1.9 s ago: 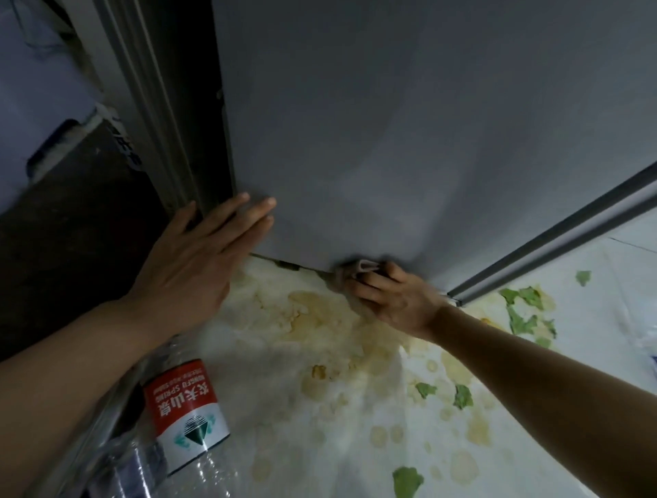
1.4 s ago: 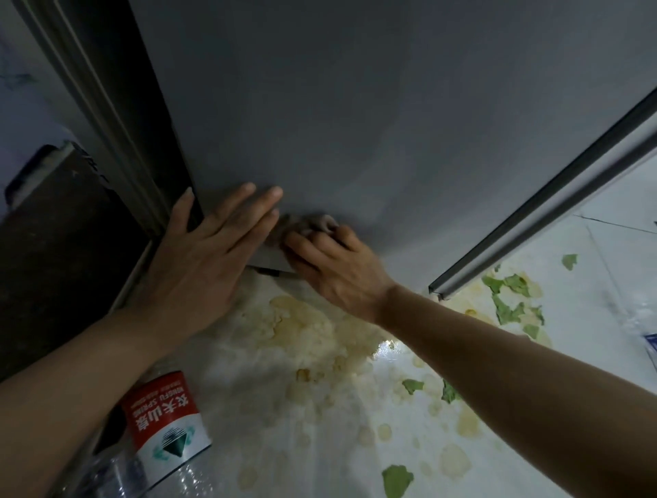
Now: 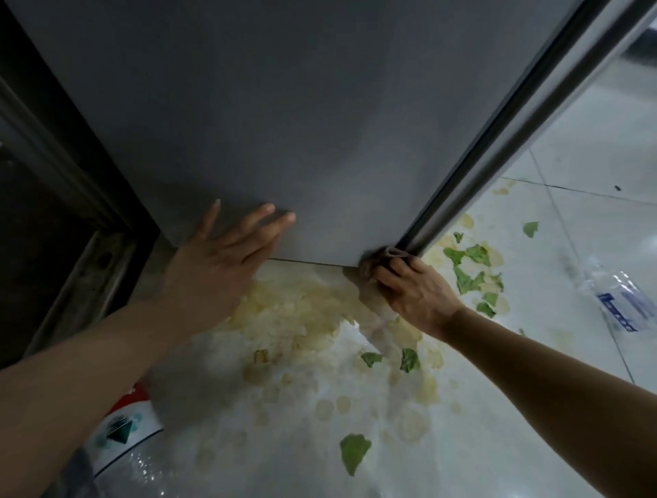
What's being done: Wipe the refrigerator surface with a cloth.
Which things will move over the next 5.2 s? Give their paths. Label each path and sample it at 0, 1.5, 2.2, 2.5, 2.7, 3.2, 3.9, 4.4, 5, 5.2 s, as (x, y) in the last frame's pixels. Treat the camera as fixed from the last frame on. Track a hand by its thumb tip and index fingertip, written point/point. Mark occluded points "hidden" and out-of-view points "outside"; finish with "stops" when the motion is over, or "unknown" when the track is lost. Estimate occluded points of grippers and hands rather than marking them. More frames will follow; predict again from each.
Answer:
brown cloth: (382, 261) (433, 220) outside outside hidden hidden hidden hidden hidden hidden
left hand: (232, 269)/(269, 226) (379, 178)/(441, 121) outside unknown
right hand: (397, 296)/(383, 284) (443, 214)/(484, 204) outside unknown

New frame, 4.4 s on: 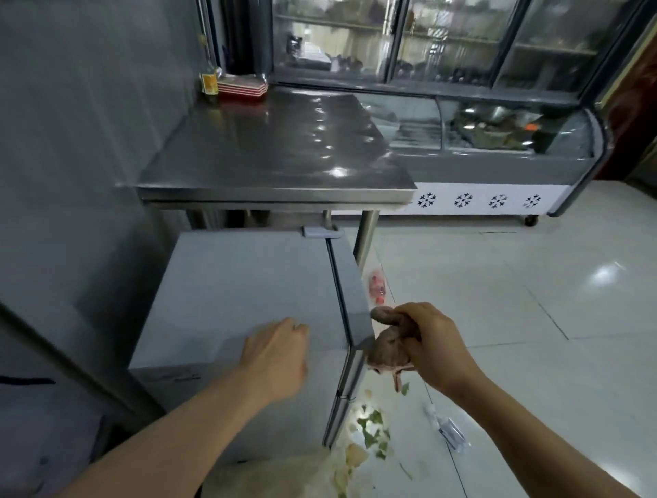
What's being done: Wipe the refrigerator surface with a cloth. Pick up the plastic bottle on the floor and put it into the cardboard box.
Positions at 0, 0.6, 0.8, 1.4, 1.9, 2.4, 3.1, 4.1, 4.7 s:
brown cloth: (390, 343) (406, 219) (409, 183) (371, 160) (379, 156) (379, 156) hidden hidden hidden
left hand: (299, 353)/(299, 340) (292, 237)/(290, 221) (329, 197)/(328, 176) (357, 177)/(346, 160) (317, 206)/(301, 179) (182, 448)/(165, 388) outside outside outside
right hand: (410, 335)/(382, 316) (434, 209)/(406, 199) (423, 170)/(402, 160) (381, 169)/(365, 142) (367, 195)/(343, 162) (298, 390)/(266, 324) outside outside outside

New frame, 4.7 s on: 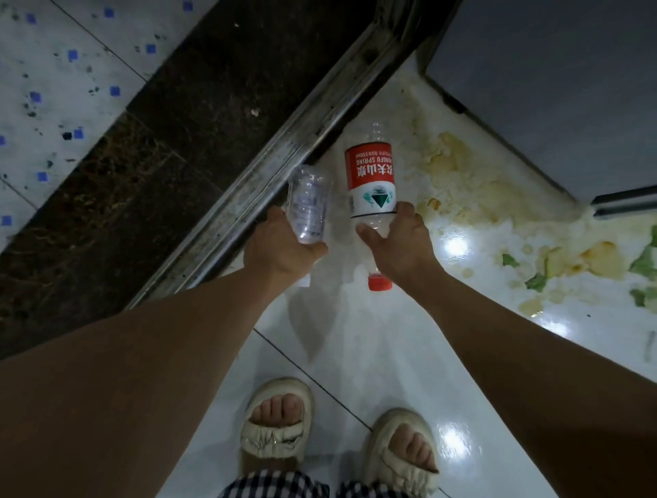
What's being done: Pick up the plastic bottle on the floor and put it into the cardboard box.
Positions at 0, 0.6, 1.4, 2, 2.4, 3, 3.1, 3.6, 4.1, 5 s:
red-label plastic bottle with red cap: (373, 200) outside hidden hidden outside outside outside outside outside outside
small clear bottle with blue label: (306, 216) (484, 349) hidden hidden hidden outside outside outside outside outside
left hand: (326, 246)/(291, 221) (526, 494)/(400, 304) unknown
right hand: (358, 223)/(391, 205) outside unknown

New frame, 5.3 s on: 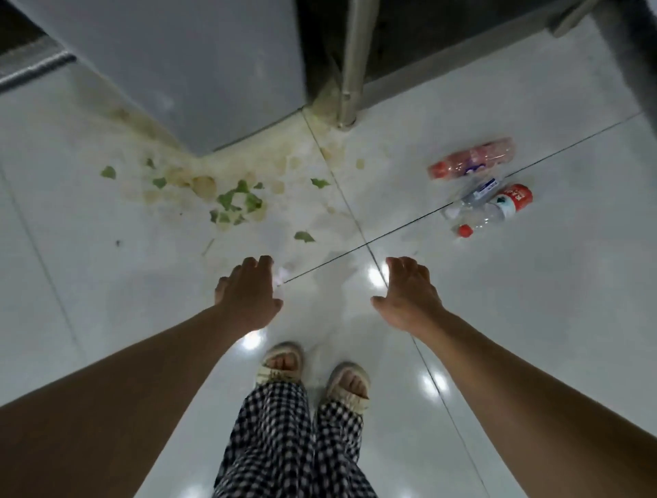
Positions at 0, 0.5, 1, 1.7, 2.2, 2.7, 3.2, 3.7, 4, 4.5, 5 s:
red-label plastic bottle with red cap: (498, 209) (498, 209) (498, 209) (498, 209) (498, 209) (491, 211) (552, 216) outside hidden hidden hidden
small clear bottle with blue label: (279, 275) (279, 275) (275, 290) (383, 218) (441, 204) (430, 193) (492, 167) outside hidden hidden hidden
left hand: (284, 295)/(269, 263) (259, 320)/(238, 299) (277, 306)/(260, 289) (386, 236)/(364, 208) (449, 218)/(428, 193) (435, 207)/(421, 185) (494, 183)/(480, 154) outside unknown
right hand: (374, 293)/(388, 259) (303, 311)/(312, 284) (330, 310)/(341, 284) (474, 264)/(517, 236) (499, 231)/(522, 235) (482, 209)/(492, 225) (560, 221)/(581, 229) outside unknown

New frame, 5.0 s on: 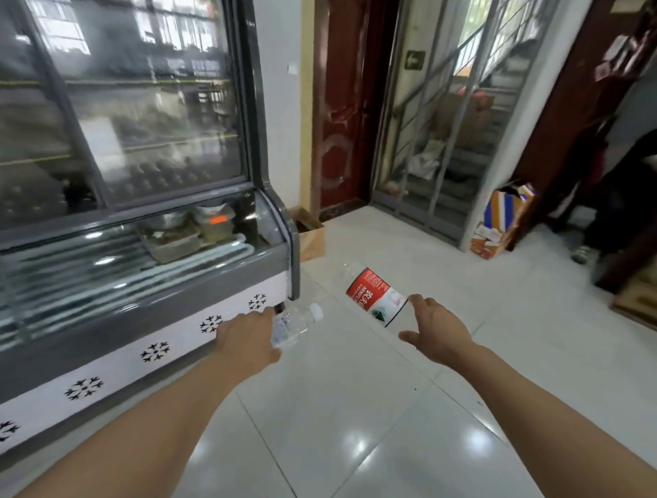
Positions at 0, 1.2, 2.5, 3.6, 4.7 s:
red-label plastic bottle with red cap: (378, 300) (447, 178) (376, 140) (305, 155) (298, 212)
small clear bottle with blue label: (289, 324) (415, 180) (368, 141) (313, 157) (305, 214)
left hand: (280, 343)/(269, 315) (409, 190)/(403, 178) (364, 151)/(355, 146) (315, 166)/(307, 167) (308, 216)/(307, 220)
right hand: (398, 330)/(410, 297) (461, 186)/(461, 173) (386, 143)/(383, 137) (311, 153)/(303, 151) (302, 209)/(294, 210)

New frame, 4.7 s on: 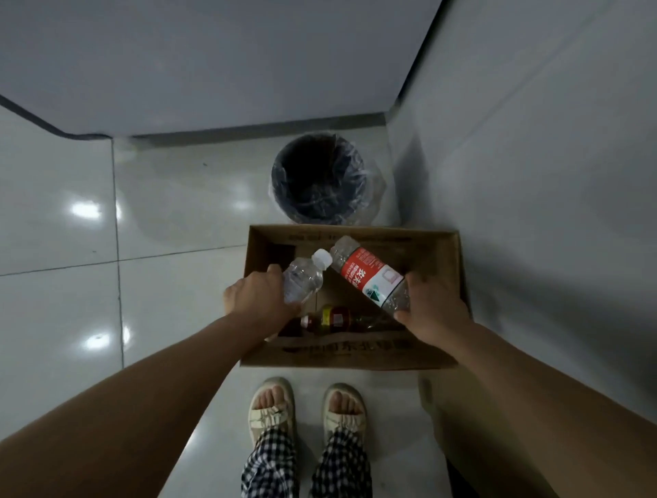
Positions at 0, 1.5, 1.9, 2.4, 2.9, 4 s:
red-label plastic bottle with red cap: (374, 279) (367, 297) (367, 297) hidden hidden hidden
small clear bottle with blue label: (299, 280) (295, 336) (295, 336) hidden hidden hidden
left hand: (302, 295)/(278, 278) (248, 317)/(238, 241) unknown
right hand: (389, 309)/(404, 276) (425, 334)/(410, 259) unknown

